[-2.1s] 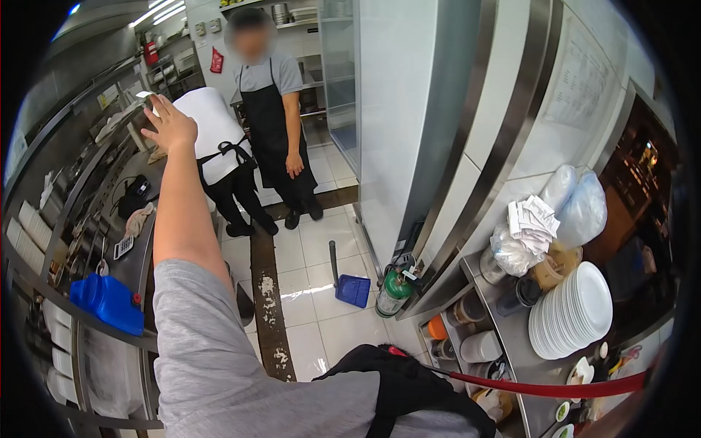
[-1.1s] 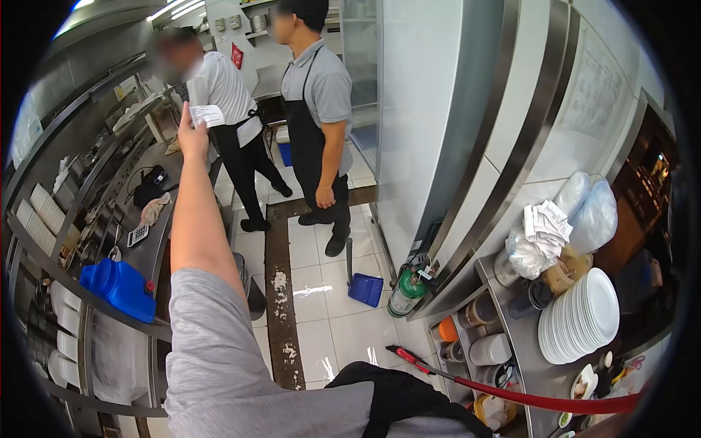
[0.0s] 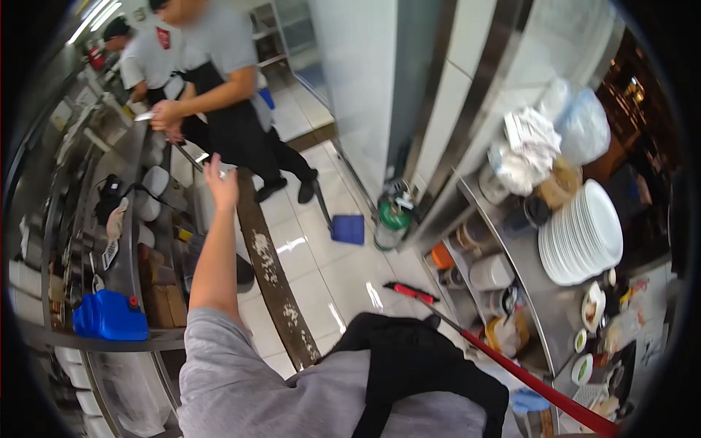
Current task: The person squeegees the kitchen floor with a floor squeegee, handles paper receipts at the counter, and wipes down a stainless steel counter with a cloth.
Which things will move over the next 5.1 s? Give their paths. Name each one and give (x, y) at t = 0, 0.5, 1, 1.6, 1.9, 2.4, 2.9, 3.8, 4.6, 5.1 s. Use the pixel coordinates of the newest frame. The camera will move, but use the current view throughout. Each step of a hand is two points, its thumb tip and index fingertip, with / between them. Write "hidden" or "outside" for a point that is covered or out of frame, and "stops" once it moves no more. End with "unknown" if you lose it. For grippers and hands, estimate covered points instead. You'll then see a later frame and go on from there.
red long-handled floor squeegee: (493, 354) (471, 331) (397, 308) (444, 378) (495, 378) outside outside outside outside outside
left hand: (231, 172)/(216, 154) (472, 336)/(484, 324) (390, 302)/(383, 299) (428, 364)/(413, 367) (488, 372)/(474, 372) outside outside outside outside outside

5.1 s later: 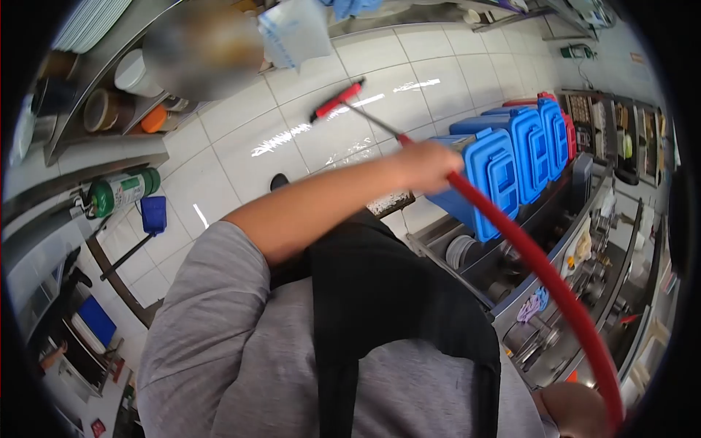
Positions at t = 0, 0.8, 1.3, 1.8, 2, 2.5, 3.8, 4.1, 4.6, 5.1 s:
red long-handled floor squeegee: (464, 187) (525, 257) (540, 102) (591, 119) (590, 107) (597, 82) (612, 68) (586, 48) (591, 52) (607, 67)
left hand: (445, 179)/(442, 175) (480, 262)/(483, 256) (502, 112)/(499, 102) (557, 140)/(557, 134) (556, 134)/(552, 122) (572, 87)/(574, 85) (592, 68)/(591, 64) (562, 39)/(562, 36) (566, 43)/(565, 40) (588, 61)/(587, 57)

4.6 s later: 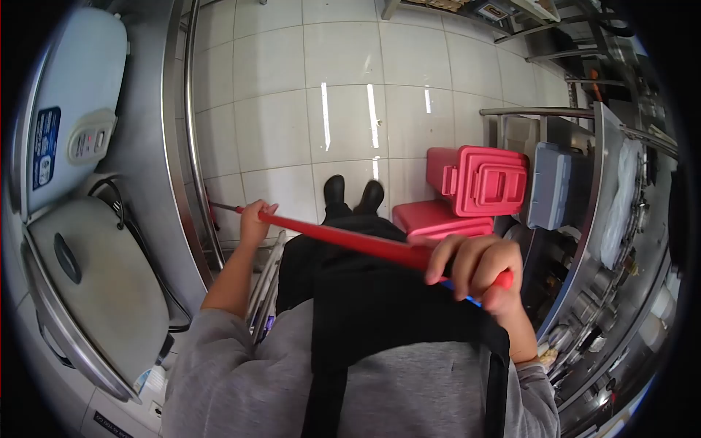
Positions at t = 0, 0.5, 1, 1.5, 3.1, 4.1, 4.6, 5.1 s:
red long-handled floor squeegee: (289, 223) (350, 95) outside outside hidden (575, 136) (527, 70) outside
left hand: (277, 206)/(268, 211) (321, 122)/(303, 135) outside outside unknown
right hand: (458, 300)/(472, 294) (671, 253)/(662, 234) outside unknown

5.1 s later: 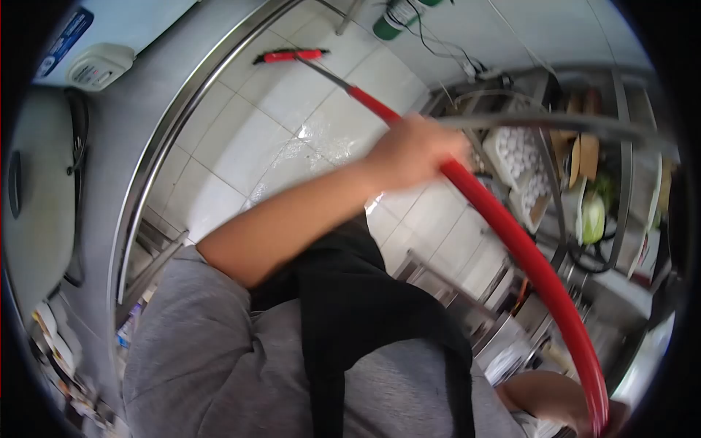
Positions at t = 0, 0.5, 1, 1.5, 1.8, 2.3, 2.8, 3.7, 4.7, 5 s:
red long-handled floor squeegee: (459, 176) (407, 81) (539, 134) (370, 318) (250, 397) (215, 420) (289, 354) hidden (205, 400) (264, 333)
left hand: (457, 173)/(452, 162) (386, 77)/(387, 70) (521, 105)/(513, 100) (361, 247)/(352, 241) (234, 339)/(235, 341) (219, 387)/(208, 388) (348, 258)/(341, 245) unknown

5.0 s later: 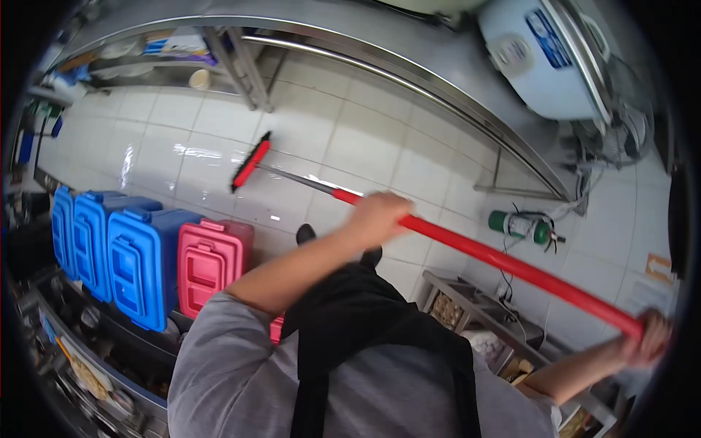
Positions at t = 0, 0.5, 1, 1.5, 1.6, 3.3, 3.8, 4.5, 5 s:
red long-handled floor squeegee: (419, 226) (501, 186) (503, 192) (496, 188) (498, 196) (506, 233) (273, 112) (523, 343) (462, 266)
left hand: (406, 227)/(398, 215) (464, 170)/(468, 165) (480, 179)/(474, 177) (485, 165)/(479, 165) (485, 175)/(480, 175) (518, 231)/(510, 227) (305, 107)/(302, 102) (515, 343)/(511, 326) (473, 267)/(467, 262)

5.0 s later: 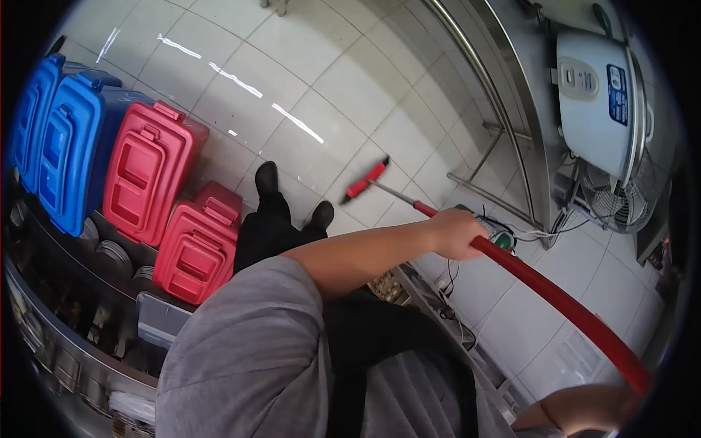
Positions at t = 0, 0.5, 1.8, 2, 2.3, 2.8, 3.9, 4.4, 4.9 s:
red long-handled floor squeegee: (491, 250) (258, 42) (474, 268) (463, 240) (450, 210) (497, 261) (506, 214) (504, 297) (500, 252)
left hand: (475, 254)/(469, 246) (304, 65)/(284, 61) (446, 255)/(436, 228) unknown

